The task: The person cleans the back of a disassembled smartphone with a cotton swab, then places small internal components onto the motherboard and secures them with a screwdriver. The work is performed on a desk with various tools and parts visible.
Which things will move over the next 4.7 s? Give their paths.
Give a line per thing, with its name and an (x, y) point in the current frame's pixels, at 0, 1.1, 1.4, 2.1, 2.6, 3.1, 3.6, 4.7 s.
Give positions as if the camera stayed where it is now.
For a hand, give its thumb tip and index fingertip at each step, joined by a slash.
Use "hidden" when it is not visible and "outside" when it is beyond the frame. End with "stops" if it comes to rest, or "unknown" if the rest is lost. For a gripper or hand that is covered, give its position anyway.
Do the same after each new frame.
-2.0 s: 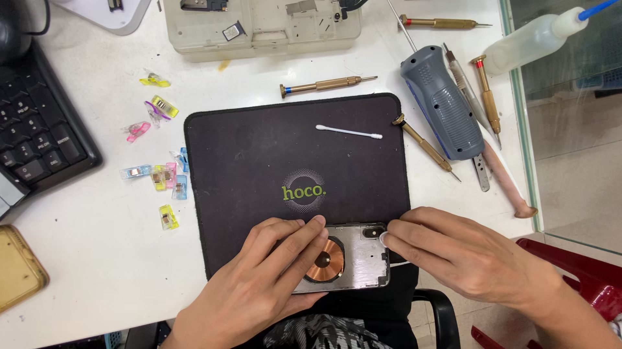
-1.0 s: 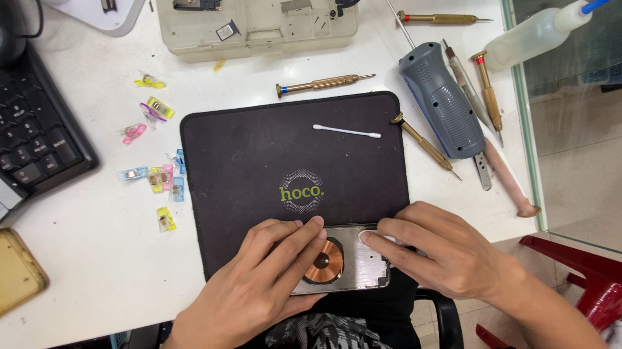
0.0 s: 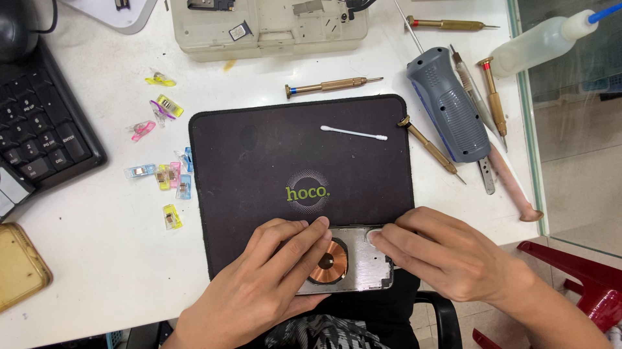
small white cleaning cloth: (374, 237) (428, 245) (397, 244) (442, 238) (401, 245) (379, 234) stops
right hand: (391, 258)/(377, 235) (412, 241)/(416, 227) (388, 258)/(384, 239) (439, 236)/(450, 224) (391, 262)/(393, 243) (395, 264)/(382, 239) (402, 261)/(383, 240) (402, 260)/(378, 235)

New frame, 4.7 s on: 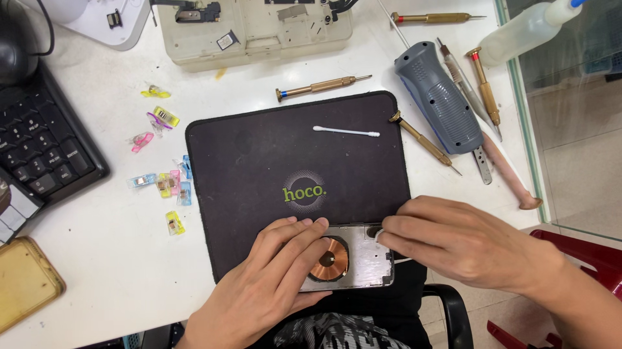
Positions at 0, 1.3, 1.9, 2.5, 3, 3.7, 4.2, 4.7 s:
small white cleaning cloth: (380, 235) (380, 237) (380, 236) (412, 237) (431, 235) (383, 241) (381, 238) (378, 235)
left hand: (326, 300)/(324, 237) (328, 305)/(311, 259) (328, 303)/(310, 261) (328, 300)/(309, 264) (332, 300)/(313, 263) (340, 296)/(319, 261) (329, 299)/(312, 266) (327, 303)/(313, 261)
right hand: (402, 255)/(377, 231) (398, 256)/(377, 235) (395, 256)/(378, 235) (413, 251)/(403, 236) (420, 249)/(414, 230) (401, 267)/(385, 238) (403, 263)/(386, 237) (399, 259)/(383, 233)

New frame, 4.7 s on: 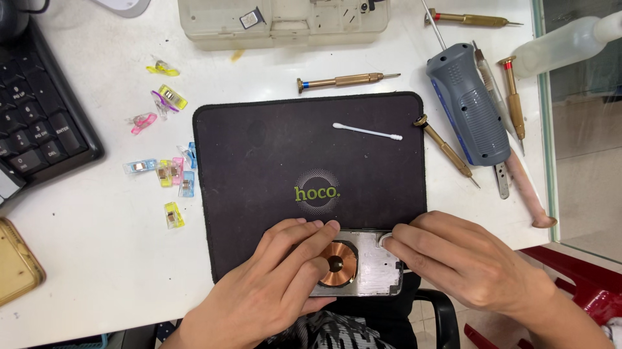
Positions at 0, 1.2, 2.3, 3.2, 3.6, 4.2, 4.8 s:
small white cleaning cloth: (387, 238) (393, 245) (477, 271) hidden hidden hidden hidden
left hand: (330, 308)/(318, 263) (328, 307)/(320, 262) (328, 306)/(316, 263) (330, 291)/(318, 257) (337, 293)/(323, 251) (342, 303)/(328, 263) (343, 307)/(330, 265)
right hand: (407, 264)/(392, 237) (407, 266)/(392, 241) (481, 271)/(480, 262) (458, 217)/(463, 212) (434, 207)/(435, 200) (439, 190)/(432, 189) (431, 196)/(439, 185)

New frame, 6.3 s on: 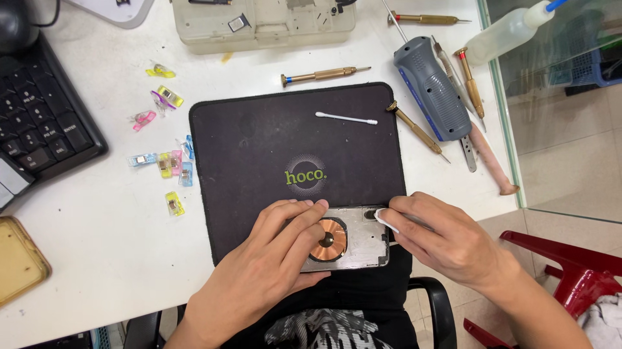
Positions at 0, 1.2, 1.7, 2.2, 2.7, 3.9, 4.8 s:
small white cleaning cloth: (386, 219) (422, 222) (410, 231) (396, 220) (401, 226) (392, 222) (399, 220)
right hand: (394, 231)/(384, 209) (417, 218)/(411, 206) (396, 232)/(403, 220) (399, 230)/(385, 208) (397, 232)/(389, 212) (401, 234)/(392, 214) (392, 230)/(387, 211)

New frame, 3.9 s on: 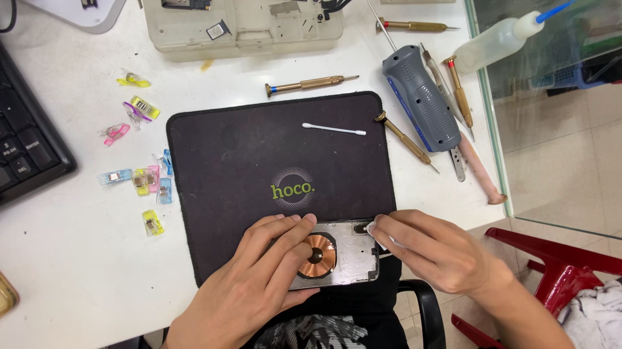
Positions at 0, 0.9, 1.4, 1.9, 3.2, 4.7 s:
small white cleaning cloth: (379, 233) (386, 231) (386, 231) (382, 228) (384, 231) (398, 243)
left hand: (314, 301)/(307, 238) (315, 297)/(308, 240) (315, 297)/(307, 240) (314, 296)/(309, 240) (313, 297)/(307, 239) (318, 296)/(317, 254)

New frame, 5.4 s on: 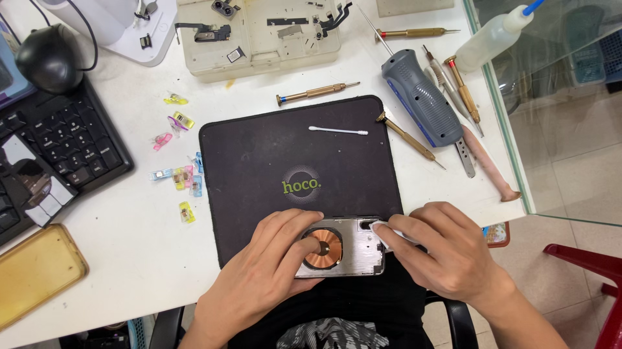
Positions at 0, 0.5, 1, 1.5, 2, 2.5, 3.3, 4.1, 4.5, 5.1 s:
disassembled smartphone: (325, 248) (325, 245) (326, 245) (325, 246) (324, 246) (316, 286) (282, 238) (293, 224) stops
small white cleaning cloth: (389, 233) (411, 226) (418, 230) (396, 232) (369, 228) (418, 167) (406, 166) stops
white cotton swab: (338, 130) (338, 130) (338, 130) (338, 130) (338, 130) (338, 130) (371, 144) (402, 219) (371, 239) (347, 232)
left hand: (319, 286)/(314, 244) (318, 281)/(314, 240) (320, 281)/(317, 241) (320, 283)/(314, 243) (319, 283)/(313, 242) (297, 339)/(284, 284) (285, 260)/(293, 229) (296, 265)/(287, 194) (299, 262)/(284, 192) (296, 257)/(281, 193)
right hand: (384, 238)/(374, 227) (409, 228)/(397, 216) (417, 230)/(405, 218) (396, 243)/(383, 225) (385, 249)/(371, 229) (456, 208)/(437, 184) (377, 155)/(380, 150) (401, 220)/(395, 212) (358, 241)/(363, 229) (339, 240)/(336, 231)

